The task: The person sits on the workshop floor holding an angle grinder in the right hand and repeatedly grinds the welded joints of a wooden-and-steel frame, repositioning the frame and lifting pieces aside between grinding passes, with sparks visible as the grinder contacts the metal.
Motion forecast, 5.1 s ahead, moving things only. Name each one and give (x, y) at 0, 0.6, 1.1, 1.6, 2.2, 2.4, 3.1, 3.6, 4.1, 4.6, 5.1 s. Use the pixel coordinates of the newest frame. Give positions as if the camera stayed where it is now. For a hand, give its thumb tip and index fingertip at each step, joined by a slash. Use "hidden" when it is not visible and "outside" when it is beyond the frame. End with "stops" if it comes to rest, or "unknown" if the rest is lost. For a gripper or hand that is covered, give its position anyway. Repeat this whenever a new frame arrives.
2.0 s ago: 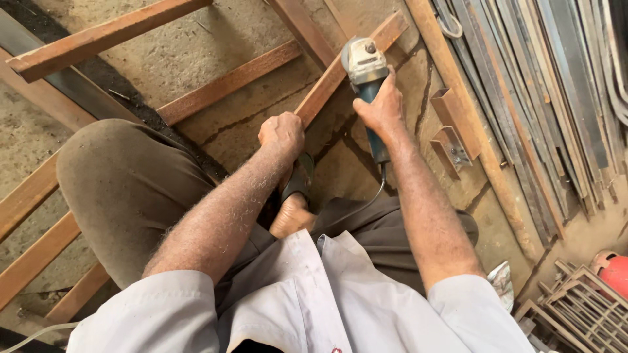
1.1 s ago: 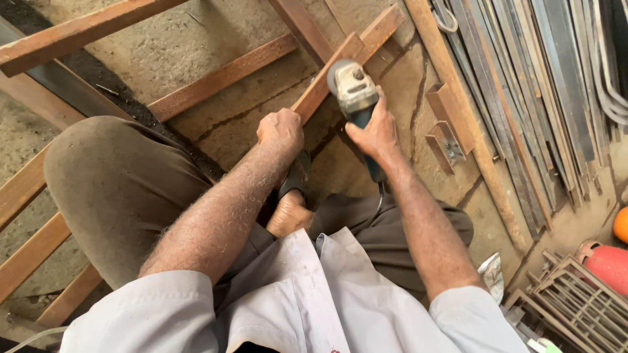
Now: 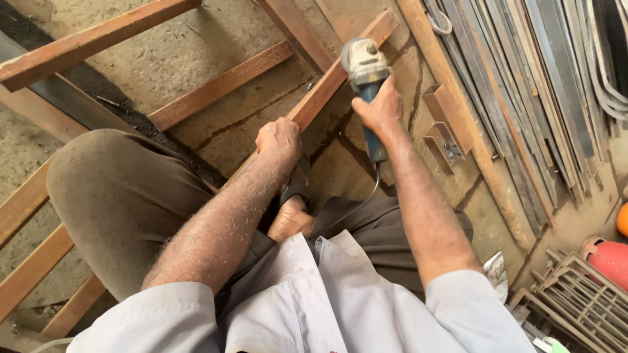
angle grinder: (369, 90) (379, 81) (381, 86) (374, 80) (382, 95) (381, 91) (373, 107) (367, 104) (367, 115) (375, 102) (372, 86)
right hand: (355, 97)/(387, 68) (363, 86)/(397, 59) (364, 91)/(402, 63) (359, 84)/(396, 50) (366, 100)/(402, 72) (364, 97)/(400, 70) (358, 114)/(392, 84) (353, 111)/(390, 76) (352, 121)/(383, 87) (359, 108)/(395, 83) (356, 93)/(389, 64)

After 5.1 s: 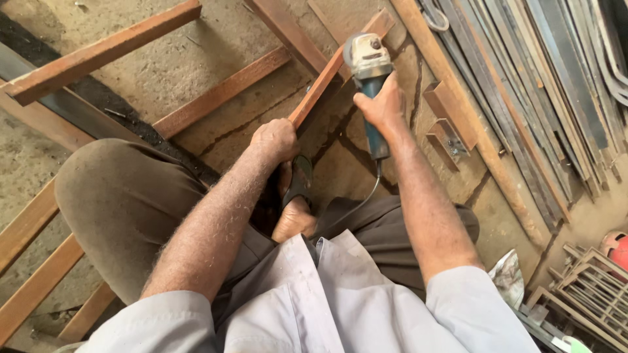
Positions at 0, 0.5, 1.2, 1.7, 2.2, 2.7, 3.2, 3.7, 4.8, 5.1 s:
angle grinder: (371, 86) (371, 114) (356, 90) (354, 101) (372, 132) (372, 138) (377, 138) (379, 141) (370, 147) (370, 144)
orange rusty steel tube: (304, 108) (301, 106) (295, 103) (294, 106) (253, 89) (168, 74) (166, 68) (139, 57) stops
brown rusty steel tube: (104, 52) (104, 52) (104, 52) (104, 52) (104, 52) (104, 52) (104, 52) (99, 33) (90, 37) (90, 37)
rusty steel tube: (222, 93) (222, 93) (222, 93) (222, 93) (222, 93) (222, 93) (222, 93) (222, 93) (233, 82) (267, 86)
left hand: (292, 142)/(288, 138) (288, 133)/(287, 128) (294, 139)/(285, 125) (294, 139)/(286, 126) (231, 115)/(223, 95) (149, 89)/(148, 79) (152, 67)/(156, 76) (107, 71)/(76, 44) (206, 101)/(195, 89) (212, 111)/(194, 94)
right hand: (356, 94)/(387, 64) (356, 123)/(381, 99) (339, 99)/(369, 57) (341, 110)/(370, 70) (358, 137)/(371, 119) (358, 141)/(370, 124) (363, 142)/(372, 128) (364, 147)/(374, 134) (357, 151)/(368, 134) (357, 147)/(368, 135)

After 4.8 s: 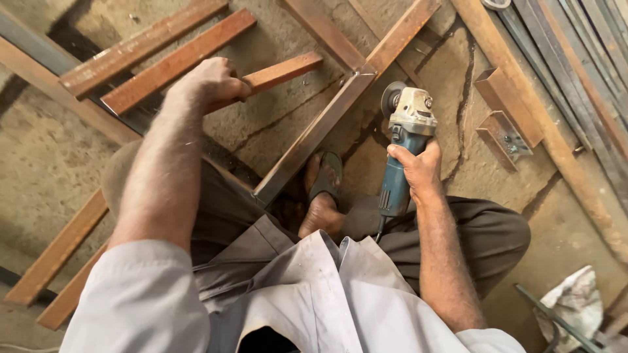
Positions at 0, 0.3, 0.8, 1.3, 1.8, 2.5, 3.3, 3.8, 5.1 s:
angle grinder: (407, 143) (408, 140) (403, 131) (410, 97) (406, 92) (408, 88) (411, 91) (407, 98) (401, 111)
rusty steel tube: (257, 81) (278, 85) (317, 115) (321, 105) (322, 106) (322, 107) (322, 109) (322, 108) (319, 113)
left hand: (244, 99)/(235, 88) (247, 108)/(232, 93) (310, 137)/(299, 122) (322, 124)/(308, 122) (324, 125)/(309, 122) (326, 128)/(313, 125) stops
right hand: (392, 147)/(407, 129) (393, 143)/(406, 130) (387, 137)/(411, 123) (395, 105)/(432, 79) (390, 97)/(428, 68) (391, 94)/(425, 69) (393, 99)/(426, 75) (392, 108)/(433, 72) (386, 122)/(426, 86)

